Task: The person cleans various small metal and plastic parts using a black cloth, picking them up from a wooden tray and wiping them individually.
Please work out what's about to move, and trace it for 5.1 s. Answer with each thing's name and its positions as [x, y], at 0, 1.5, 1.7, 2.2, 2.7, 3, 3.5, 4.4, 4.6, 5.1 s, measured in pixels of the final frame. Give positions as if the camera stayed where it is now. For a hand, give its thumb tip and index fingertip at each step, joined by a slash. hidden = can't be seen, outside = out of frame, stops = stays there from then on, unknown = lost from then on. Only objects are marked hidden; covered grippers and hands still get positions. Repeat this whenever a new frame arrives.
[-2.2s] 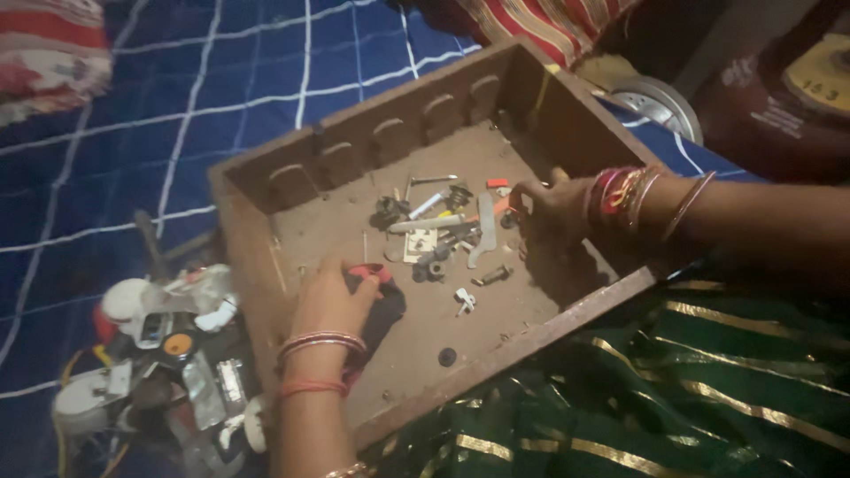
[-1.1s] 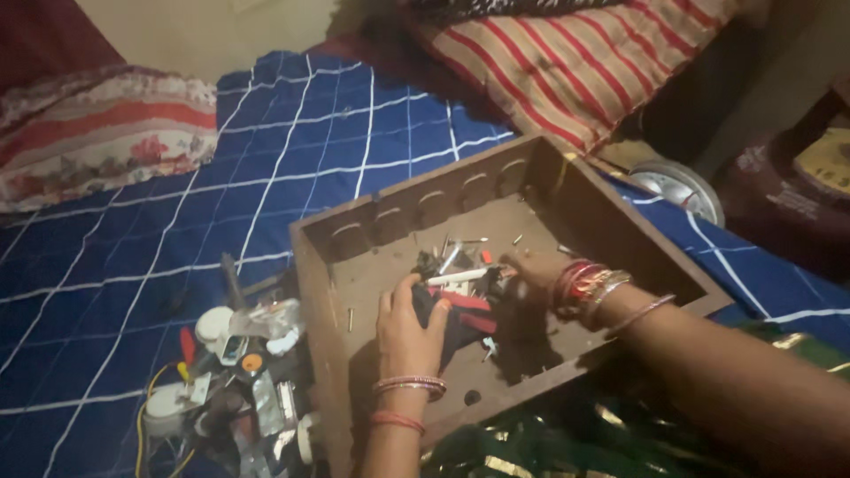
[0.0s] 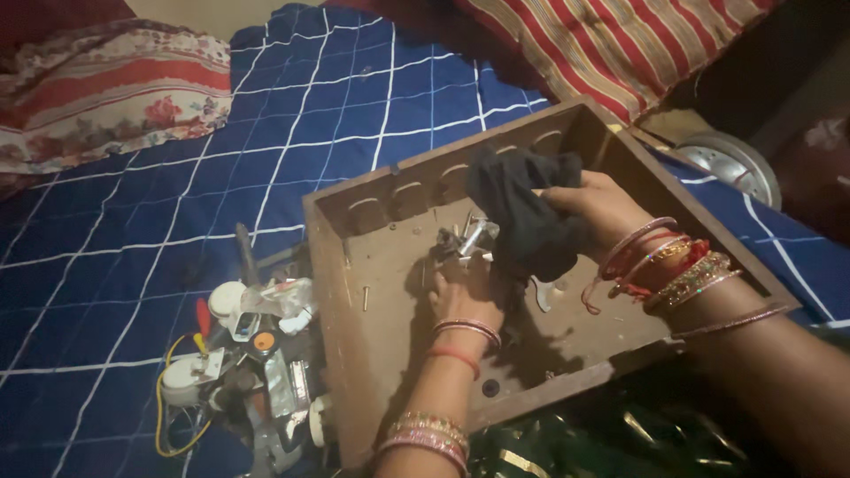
black cloth with red trim: [529, 212] [519, 208] [487, 225] [428, 233] [387, 275] [397, 249] [418, 233] [393, 250] [352, 294] [380, 275]
left hand: [500, 280]/[472, 250] [445, 216]/[437, 219] [433, 228]/[435, 233] [419, 258]/[437, 240] [378, 251]/[413, 233] [405, 261]/[426, 244] [409, 259]/[422, 232] [396, 262]/[425, 232] [357, 254]/[378, 211] [365, 256]/[388, 226]
right hand: [543, 192]/[529, 186] [524, 193]/[520, 178] [494, 212]/[492, 195] [438, 258]/[425, 219] [400, 291]/[387, 250] [400, 265]/[395, 227] [431, 250]/[442, 219] [415, 269]/[409, 224] [406, 323]/[374, 274] [422, 309]/[390, 250]

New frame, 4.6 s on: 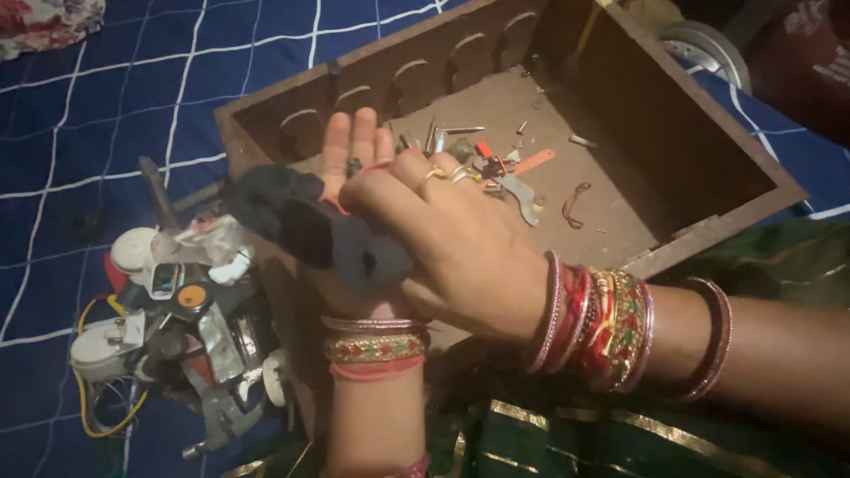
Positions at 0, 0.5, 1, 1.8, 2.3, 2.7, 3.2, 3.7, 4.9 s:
black cloth with red trim: [319, 226] [354, 199] [347, 173] [341, 214] [324, 246] [366, 174] [440, 159] [472, 202] [441, 177]
bunch of small dark metal parts: [355, 167] hidden hidden hidden hidden [408, 247] [265, 225] hidden hidden
left hand: [318, 174]/[340, 113] [330, 175]/[357, 132] [341, 187]/[385, 151] [289, 167]/[324, 129] [298, 184]/[331, 140] [332, 179]/[365, 145] [200, 223]/[229, 217] [78, 237]/[119, 208] [393, 196]/[400, 183]
right hand: [398, 260]/[349, 195] [414, 240]/[365, 162] [374, 209]/[348, 126] [386, 256]/[335, 178] [385, 262]/[327, 210] [402, 196]/[374, 126] [425, 170]/[459, 146] [493, 201]/[448, 183] [440, 203]/[426, 144]

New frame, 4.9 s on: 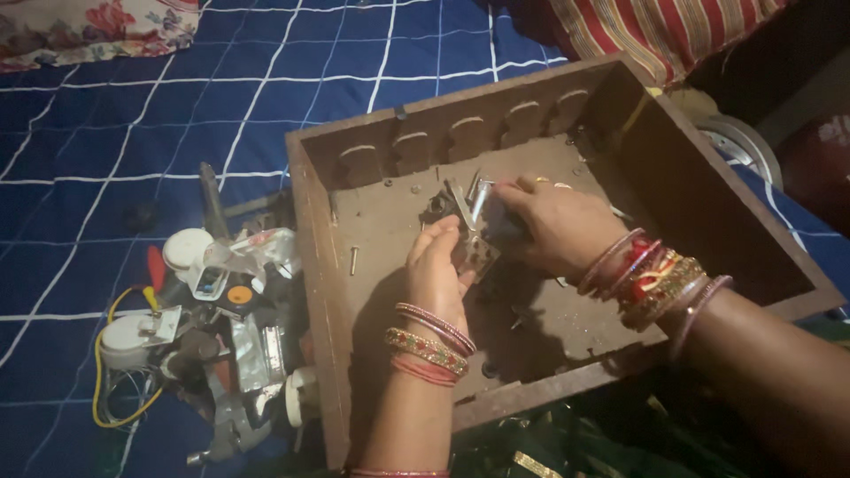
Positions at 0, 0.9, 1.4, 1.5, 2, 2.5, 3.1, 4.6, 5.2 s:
black cloth with red trim: [502, 220] [450, 244] [467, 211] [448, 237] [510, 153] [498, 167] [473, 202] [487, 174] [473, 203]
left hand: [452, 231]/[458, 220] [442, 212]/[463, 185] [438, 210]/[458, 182] [447, 207]/[462, 178] [494, 192]/[494, 152] [435, 198]/[463, 191] [394, 204]/[450, 188] [446, 196]/[455, 179] [378, 195]/[399, 181]
right hand: [498, 245]/[492, 189] [469, 282]/[434, 214] [452, 231]/[454, 176] [453, 269]/[441, 214] [482, 187]/[498, 116] [477, 183]/[478, 157] [450, 226]/[463, 185] [485, 176]/[488, 136] [481, 231]/[479, 177]

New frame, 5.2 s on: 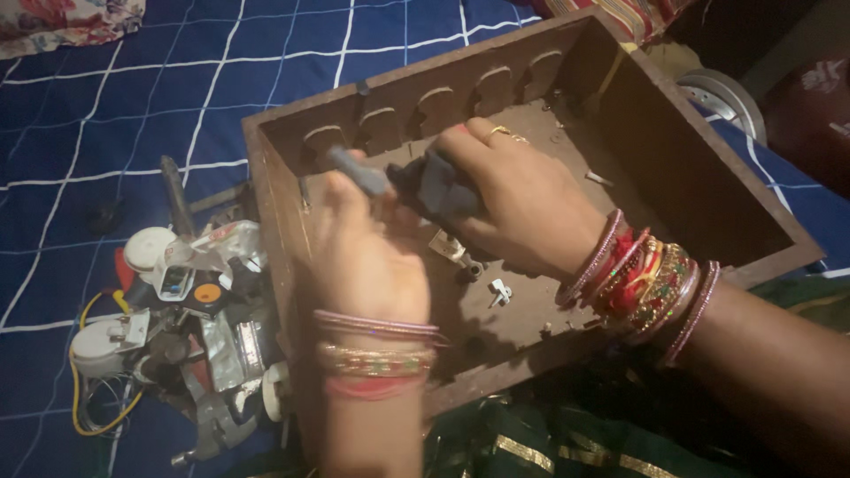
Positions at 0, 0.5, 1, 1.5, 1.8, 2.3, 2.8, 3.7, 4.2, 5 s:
black cloth with red trim: [438, 186] [437, 199] [438, 198] [498, 263] [520, 217] [520, 212] [440, 229] [411, 225] [459, 212] [485, 181]
white square electrical socket: [448, 244] [448, 244] [448, 244] [440, 245] [436, 245] [433, 245] hidden hidden hidden [416, 227]
curved flat metal piece: [359, 170] [169, 237] hidden hidden hidden hidden hidden hidden hidden hidden
left hand: [337, 182]/[361, 165] [138, 246]/[170, 230] [105, 279]/[162, 238] [451, 191]/[443, 177] [450, 205]/[448, 193] [423, 221]/[419, 214] [416, 210]/[432, 207] [384, 199]/[413, 173] [415, 187]/[419, 169] [371, 181]/[407, 204]
right hand: [449, 215]/[443, 157] [445, 210]/[444, 166] [451, 212]/[450, 167] [494, 271]/[491, 249] [480, 256]/[464, 232] [467, 254]/[453, 241] [444, 247]/[423, 215] [423, 258]/[388, 205] [448, 186]/[441, 162] [480, 142]/[476, 130]

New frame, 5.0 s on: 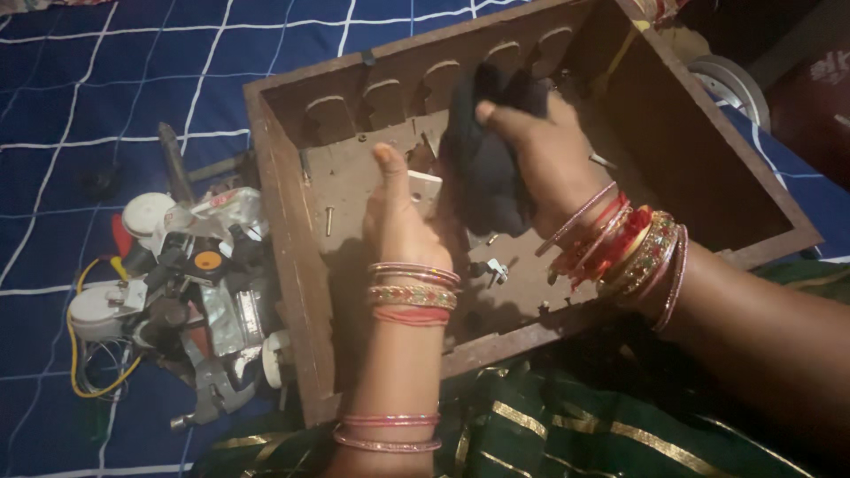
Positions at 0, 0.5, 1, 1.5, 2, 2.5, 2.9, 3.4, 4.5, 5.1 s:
black cloth with red trim: [491, 153] [441, 138] [412, 203] [422, 186] [442, 154] [460, 128] [412, 195] [408, 206] [467, 142] [469, 152]
white square electrical socket: [422, 193] hidden hidden hidden hidden [467, 189] hidden hidden [190, 208] [198, 225]
left hand: [374, 150]/[410, 177] [401, 154]/[432, 131] [453, 185]/[443, 167] [403, 160]/[432, 143] [423, 152]/[437, 137] [427, 151]/[447, 130] [406, 153]/[430, 137] [399, 155]/[420, 134] [130, 187]/[155, 173] [93, 212]/[122, 233]
right hand: [488, 111]/[484, 98] [437, 148]/[443, 85] [405, 244]/[384, 182] [435, 207]/[401, 160] [435, 189]/[439, 118] [454, 137]/[449, 92] [414, 212]/[397, 154] [414, 230]/[397, 178] [472, 154]/[473, 113] [471, 161]/[473, 126]

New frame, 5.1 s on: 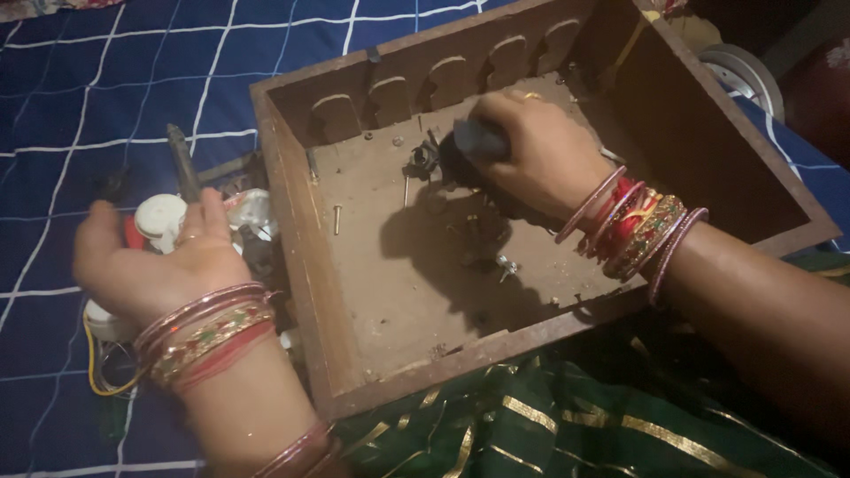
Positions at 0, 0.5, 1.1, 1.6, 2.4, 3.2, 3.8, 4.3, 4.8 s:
black cloth with red trim: [474, 146] [511, 206] [529, 205] [461, 182] [443, 173] [453, 152] [444, 159] [462, 160] [480, 163]
white square electrical socket: [203, 222] [210, 238] [210, 238] [210, 238] [210, 238] [210, 238] [210, 238] [210, 238] hidden
small red-orange plastic piece: hidden [513, 150] [513, 150] hidden hidden hidden hidden [382, 161] [191, 212]
flat orange strip: [568, 162] [568, 162] [540, 153] hidden hidden hidden hidden hidden hidden
left hand: [99, 210]/[129, 231] [360, 159]/[353, 146] [472, 218]/[445, 188] [411, 135]/[434, 143] [432, 165]/[446, 151] [425, 150]/[442, 128] [419, 155]/[429, 129] [362, 154]/[367, 130] [125, 189]/[159, 169]
right hand: [476, 155]/[478, 119] [475, 247]/[472, 198] [496, 252]/[483, 204] [452, 210]/[444, 170] [435, 166]/[438, 141] [450, 157]/[450, 127] [448, 182]/[445, 137] [454, 186]/[472, 156] [481, 182]/[487, 154]

